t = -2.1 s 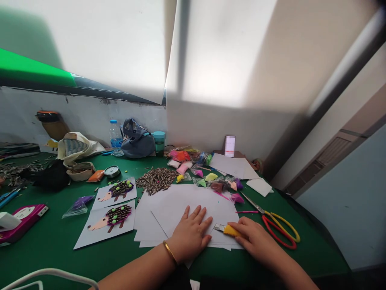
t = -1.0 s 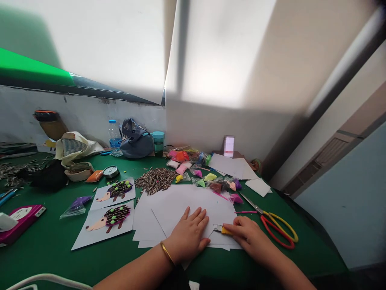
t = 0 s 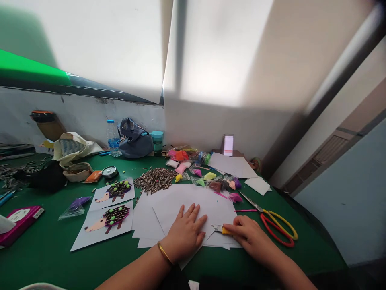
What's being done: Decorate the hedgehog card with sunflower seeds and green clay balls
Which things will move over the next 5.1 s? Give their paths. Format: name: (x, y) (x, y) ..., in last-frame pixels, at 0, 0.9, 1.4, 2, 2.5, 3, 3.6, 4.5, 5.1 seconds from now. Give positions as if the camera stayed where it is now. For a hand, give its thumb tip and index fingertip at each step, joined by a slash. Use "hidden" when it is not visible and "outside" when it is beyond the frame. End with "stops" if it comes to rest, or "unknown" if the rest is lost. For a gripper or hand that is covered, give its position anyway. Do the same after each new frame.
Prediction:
yellow utility knife: (227, 230) (227, 231) (227, 232) (227, 234) (236, 219) (222, 208) (228, 203) (228, 217) (227, 216)
left hand: (206, 234)/(208, 218) (206, 234)/(211, 220) (207, 234)/(209, 217) (207, 234)/(209, 217) (207, 235)/(204, 212) (204, 261)/(210, 232) (208, 241)/(206, 209) (208, 224)/(211, 209) (206, 222)/(211, 211)
right hand: (234, 233)/(223, 227) (234, 236)/(223, 228) (235, 237)/(224, 229) (234, 240)/(223, 231) (239, 226)/(233, 212) (220, 212)/(216, 202) (227, 204)/(225, 203) (231, 217)/(223, 213) (231, 217)/(221, 210)

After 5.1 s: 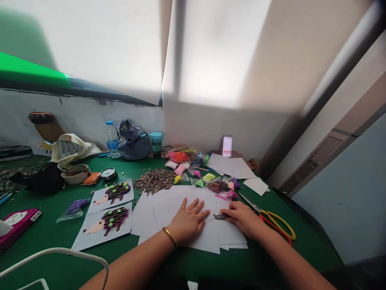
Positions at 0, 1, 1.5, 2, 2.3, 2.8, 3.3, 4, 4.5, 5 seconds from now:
yellow utility knife: (226, 217) (226, 219) (225, 224) (225, 224) (225, 223) (225, 225) (216, 205) (232, 169) (218, 182) (190, 212)
folded white paper sheet: (186, 223) (186, 223) (186, 223) (186, 223) (186, 223) (186, 223) (186, 223) (196, 171) (178, 169) (170, 183)
right hand: (230, 217)/(220, 211) (230, 223)/(223, 214) (228, 227)/(221, 218) (228, 227)/(221, 218) (229, 227)/(221, 219) (230, 230)/(222, 222) (211, 208)/(214, 207) (225, 174)/(225, 164) (215, 176)/(213, 172) (190, 215)/(184, 212)

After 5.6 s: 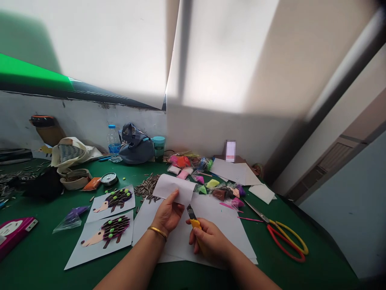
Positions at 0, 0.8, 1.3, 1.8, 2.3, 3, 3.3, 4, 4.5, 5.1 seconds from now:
yellow utility knife: (195, 223) (217, 218) (223, 225) (223, 225) (223, 225) (220, 223) (229, 211) (231, 217) (242, 195) (231, 198)
red and yellow scissors: (274, 229) (274, 229) (273, 226) (282, 230) (254, 228) (268, 234) stops
folded white paper sheet: (175, 189) (175, 189) (184, 193) (182, 192) (179, 191) (182, 193) (180, 192) (183, 193) (208, 202) (204, 214)
left hand: (178, 190)/(177, 188) (178, 189)/(176, 183) (187, 196)/(183, 185) (186, 196)/(182, 185) (183, 195)/(179, 184) (186, 196)/(182, 186) (185, 195)/(181, 185) (188, 197)/(184, 186) (200, 240)/(209, 220) (194, 205)/(195, 205)
right hand: (194, 227)/(186, 224) (215, 222)/(211, 210) (278, 233)/(273, 223) (286, 239)/(280, 223) (256, 239)/(248, 220) (222, 225)/(218, 214) (225, 215)/(223, 209) (231, 214)/(224, 220) (227, 202)/(232, 200) (221, 204)/(223, 199)

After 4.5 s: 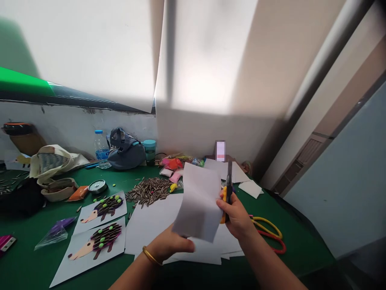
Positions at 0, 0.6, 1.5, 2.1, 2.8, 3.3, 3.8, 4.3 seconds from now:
yellow utility knife: (228, 192) (219, 196) (220, 208) (223, 230) (225, 230) (222, 225) (217, 221) (219, 221)
folded white paper sheet: (199, 201) (196, 213) (186, 204) (170, 193) (170, 192) (177, 194) stops
left hand: (191, 238)/(201, 219) (186, 205)/(187, 205) (176, 199)/(178, 199) (163, 192)/(162, 190) (162, 191)/(161, 190) (166, 192)/(166, 190) stops
right hand: (217, 200)/(221, 198) (212, 203)/(213, 198) (221, 209)/(217, 214) (226, 239)/(223, 226) (229, 238)/(226, 226) (225, 233)/(223, 220) (218, 226)/(217, 213) (220, 226)/(219, 213)

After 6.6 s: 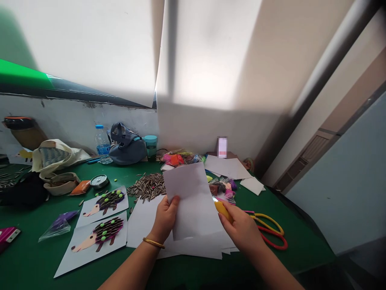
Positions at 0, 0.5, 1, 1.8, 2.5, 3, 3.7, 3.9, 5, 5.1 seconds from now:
yellow utility knife: (222, 209) (223, 206) (225, 207) (224, 208) (226, 212) (225, 220) (220, 205) (221, 205) (222, 199) (226, 198)
folded white paper sheet: (191, 201) (190, 200) (192, 203) (192, 204) (191, 207) (188, 203) (194, 205) (195, 205) (198, 208) (197, 207)
left hand: (178, 196)/(180, 193) (178, 195)/(179, 193) (179, 196)/(181, 193) (181, 196)/(182, 193) (182, 197)/(184, 197) (178, 194)/(179, 193) (183, 198)/(184, 195) stops
right hand: (221, 213)/(220, 202) (223, 210)/(222, 198) (225, 210)/(224, 200) (226, 212)/(225, 201) (227, 215)/(222, 214) (226, 226)/(221, 213) (220, 208)/(219, 200) (221, 207)/(220, 199) (223, 203)/(222, 195) (227, 201)/(227, 193)

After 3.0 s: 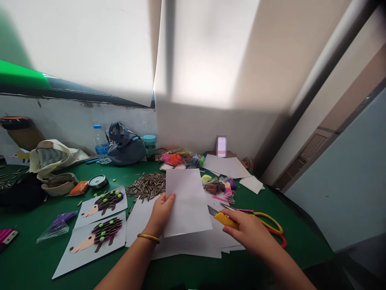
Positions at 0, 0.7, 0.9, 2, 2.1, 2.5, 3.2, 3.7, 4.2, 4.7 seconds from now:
yellow utility knife: (224, 219) (219, 204) (219, 204) (221, 198) (225, 197) (231, 197) (233, 204) (233, 206) (233, 207) (250, 206)
folded white paper sheet: (187, 202) (193, 205) (194, 204) (197, 207) (196, 206) (190, 202) (190, 202) (189, 202) (190, 202) (191, 207)
left hand: (177, 193)/(178, 192) (182, 197)/(183, 194) (181, 197)/(182, 195) (184, 199)/(185, 198) (183, 198)/(184, 197) (180, 196)/(180, 194) (180, 195)/(180, 194) (179, 195)/(179, 194) (179, 195)/(180, 194) (185, 200)/(183, 196)
right hand: (225, 225)/(220, 212) (219, 207)/(218, 199) (220, 206)/(219, 198) (222, 202)/(221, 194) (226, 200)/(226, 192) (229, 199)/(230, 196) (231, 196)/(228, 203) (228, 202)/(227, 206) (236, 213)/(231, 206) (223, 205)/(222, 199)

